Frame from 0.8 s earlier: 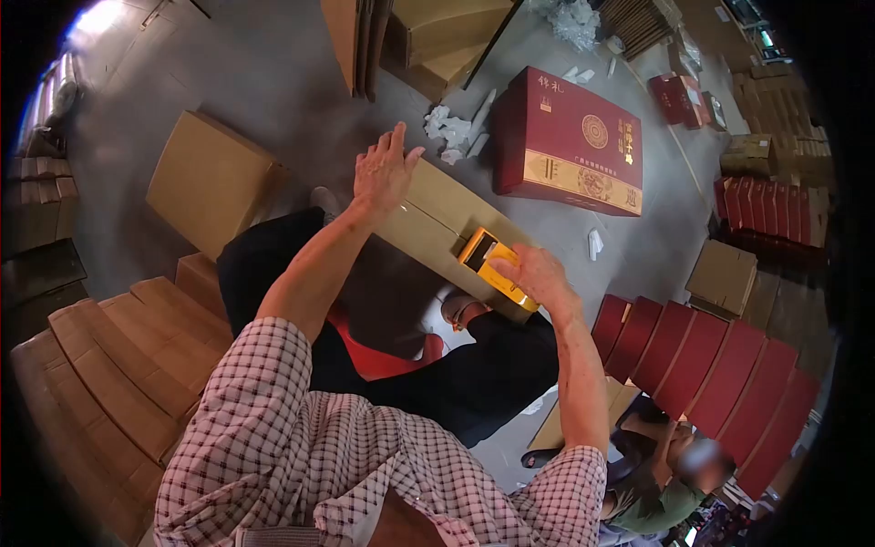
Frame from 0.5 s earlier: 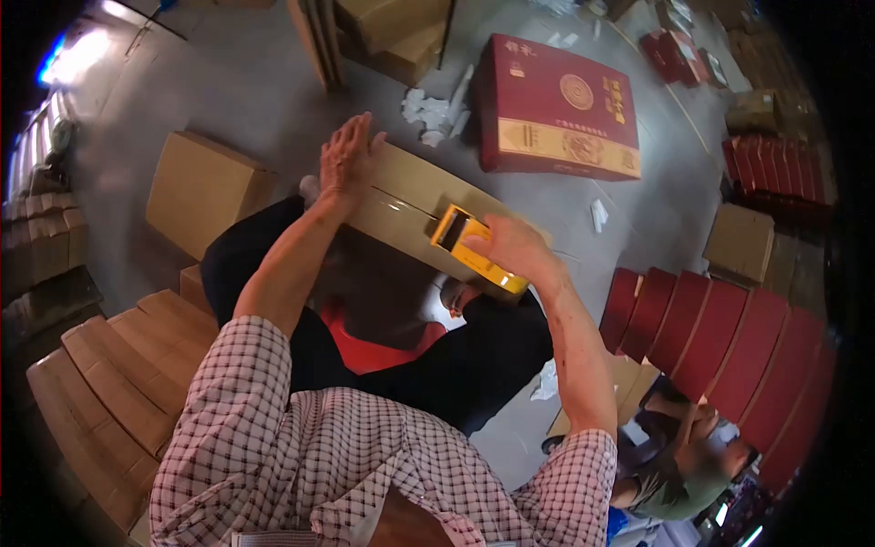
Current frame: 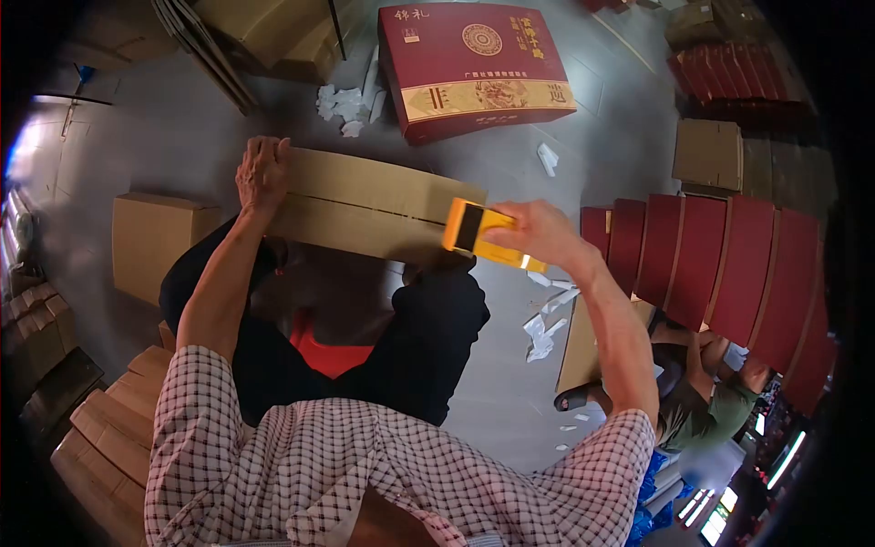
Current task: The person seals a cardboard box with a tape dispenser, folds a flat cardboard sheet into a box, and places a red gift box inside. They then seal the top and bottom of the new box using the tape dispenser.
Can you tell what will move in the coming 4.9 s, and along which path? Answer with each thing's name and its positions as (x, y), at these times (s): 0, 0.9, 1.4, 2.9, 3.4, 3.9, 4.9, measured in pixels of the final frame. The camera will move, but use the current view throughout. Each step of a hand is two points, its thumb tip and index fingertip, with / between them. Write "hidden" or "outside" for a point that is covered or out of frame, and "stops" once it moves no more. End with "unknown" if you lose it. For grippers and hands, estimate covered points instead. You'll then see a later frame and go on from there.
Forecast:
brown cardboard box: (372, 208) (371, 210) (377, 210) (373, 215) (292, 199) (262, 193) (253, 208)
yellow tape dispenser: (491, 235) (570, 259) (558, 255) (494, 234) (409, 213) (340, 195) (225, 202)
left hand: (286, 142)/(277, 145) (487, 197)/(457, 188) (497, 215)/(470, 186) (295, 146)/(277, 147) (200, 141)/(225, 157) (192, 152)/(219, 153) (161, 172)/(173, 189)
right hand: (488, 235)/(494, 220) (566, 259)/(568, 248) (557, 254)/(559, 247) (490, 236)/(480, 220) (418, 219)/(417, 188) (337, 198)/(353, 169) (194, 207)/(229, 183)

